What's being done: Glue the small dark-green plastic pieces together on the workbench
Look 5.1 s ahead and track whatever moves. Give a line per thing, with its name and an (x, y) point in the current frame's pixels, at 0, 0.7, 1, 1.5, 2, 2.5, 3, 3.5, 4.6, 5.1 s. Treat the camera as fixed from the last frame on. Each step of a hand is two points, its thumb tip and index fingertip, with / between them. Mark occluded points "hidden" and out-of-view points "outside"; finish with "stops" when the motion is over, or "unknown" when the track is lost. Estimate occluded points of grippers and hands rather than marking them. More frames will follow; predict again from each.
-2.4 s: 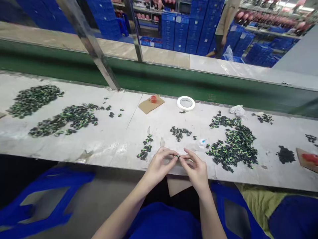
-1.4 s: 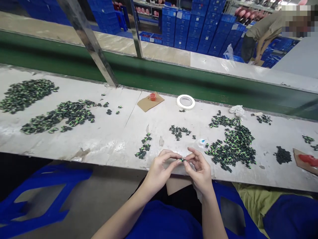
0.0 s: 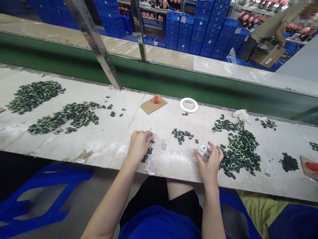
clear glue bottle with blue tip: (203, 151) (205, 163) (198, 163) (195, 160) (195, 160) (211, 154) stops
small dark-green plastic piece: hidden (177, 159) (178, 158) (177, 158) (177, 159) (177, 159) (177, 159) hidden (182, 160) (185, 165)
small dark plastic piece: hidden hidden hidden hidden hidden hidden hidden hidden (184, 159) (187, 165)
left hand: (151, 137)/(154, 136) (177, 161)/(178, 157) (175, 158)/(177, 156) (175, 159)/(176, 157) (175, 159)/(176, 157) (175, 153)/(176, 153) (175, 139)/(177, 141) (181, 154)/(182, 159) (180, 161)/(182, 160) (182, 168)/(184, 159)
right hand: (196, 151)/(203, 149) (207, 158)/(204, 162) (196, 158)/(195, 163) (193, 155)/(194, 162) (193, 155)/(194, 162) (206, 154)/(213, 155) (199, 152)/(215, 150) (187, 160)/(182, 157) (184, 162)/(182, 161) (188, 170)/(187, 163)

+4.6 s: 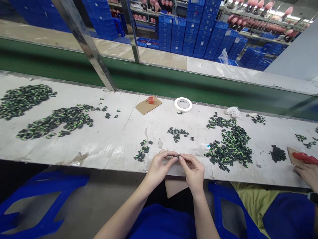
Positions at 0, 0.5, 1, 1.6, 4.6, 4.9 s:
small dark-green plastic piece: (178, 156) (181, 160) (187, 172) (189, 173) hidden hidden
small dark plastic piece: (180, 155) (182, 160) (188, 173) (191, 174) hidden hidden
left hand: (176, 157)/(178, 156) (178, 163)/(179, 154) (184, 177)/(183, 168) (182, 170)/(189, 172) unknown
right hand: (180, 158)/(178, 157) (184, 164)/(182, 158) (189, 174)/(189, 162) (190, 177)/(194, 162) outside outside

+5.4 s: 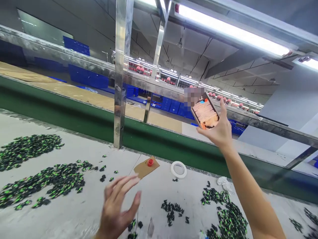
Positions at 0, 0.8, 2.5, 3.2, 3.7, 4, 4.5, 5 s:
smartphone: (204, 112) (187, 161) (202, 98) hidden hidden hidden hidden hidden
left hand: (136, 193)/(140, 186) (170, 198)/(176, 190) (132, 221)/(136, 218) outside outside outside stops
right hand: (197, 126)/(220, 99) (180, 181)/(208, 154) unknown

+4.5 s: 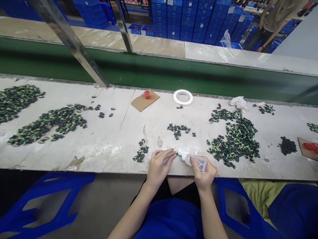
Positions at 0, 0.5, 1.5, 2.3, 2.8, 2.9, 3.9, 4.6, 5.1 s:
clear glue bottle with blue tip: (195, 161) (196, 162) (203, 144) (198, 137) stops
small dark-green plastic piece: (176, 154) (177, 155) (177, 155) (177, 155) (176, 155) (177, 154) (180, 163) (182, 170) hidden
small dark plastic piece: hidden hidden hidden (179, 151) (182, 153) (181, 153) (182, 163) (184, 170) hidden
left hand: (174, 155)/(176, 151) (174, 155)/(176, 151) (175, 140)/(177, 141) (174, 148)/(178, 150) (173, 154)/(176, 149) (174, 156)/(176, 153) (177, 164)/(180, 162) (181, 172)/(184, 171) (145, 137)/(145, 140)
right hand: (192, 157)/(192, 159) (192, 157)/(192, 160) (195, 143)/(206, 137) (184, 152)/(192, 144) (184, 152)/(181, 154) (184, 153)/(181, 155) (183, 167)/(179, 164) (184, 172)/(182, 172) (203, 148)/(216, 136)

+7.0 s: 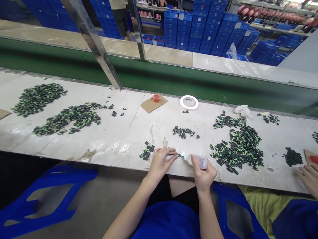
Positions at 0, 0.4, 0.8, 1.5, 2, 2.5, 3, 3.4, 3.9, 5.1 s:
clear glue bottle with blue tip: (197, 161) (203, 161) (202, 146) (198, 146) (198, 146) (198, 146) (198, 146) (198, 146) (198, 146) (201, 151)
small dark-green plastic piece: (179, 155) (179, 155) (179, 157) (179, 157) (180, 157) (181, 157) (182, 158) (182, 160) (183, 162) hidden
left hand: (177, 156)/(176, 153) (177, 157)/(177, 153) (173, 135)/(174, 135) (177, 146)/(179, 145) (186, 145)/(189, 148) (183, 159)/(183, 155) (177, 157)/(181, 157) (179, 159)/(182, 160) (181, 164)/(183, 162) (166, 150)/(167, 152)
right hand: (193, 156)/(194, 162) (199, 156)/(200, 160) (195, 148)/(209, 147) (190, 155)/(188, 152) (192, 156)/(191, 154) (190, 157)/(187, 157) (187, 160)/(184, 155) (185, 162)/(185, 154) (184, 166)/(186, 157) (195, 154)/(201, 151)

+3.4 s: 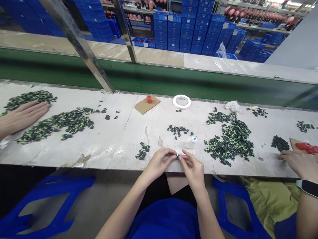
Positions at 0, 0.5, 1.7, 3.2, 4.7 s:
clear glue bottle with blue tip: (192, 141) (192, 141) (195, 146) (189, 156) (197, 141)
small dark-green plastic piece: hidden hidden (162, 147) (173, 153) (174, 153)
left hand: (175, 156)/(177, 156) (176, 160)/(178, 158) (161, 148)/(162, 150) (169, 153)/(172, 152) (169, 154)/(172, 153)
right hand: (180, 157)/(180, 151) (179, 161)/(181, 153) (189, 150)/(195, 146) (189, 153)/(192, 165) (178, 154)/(178, 150)

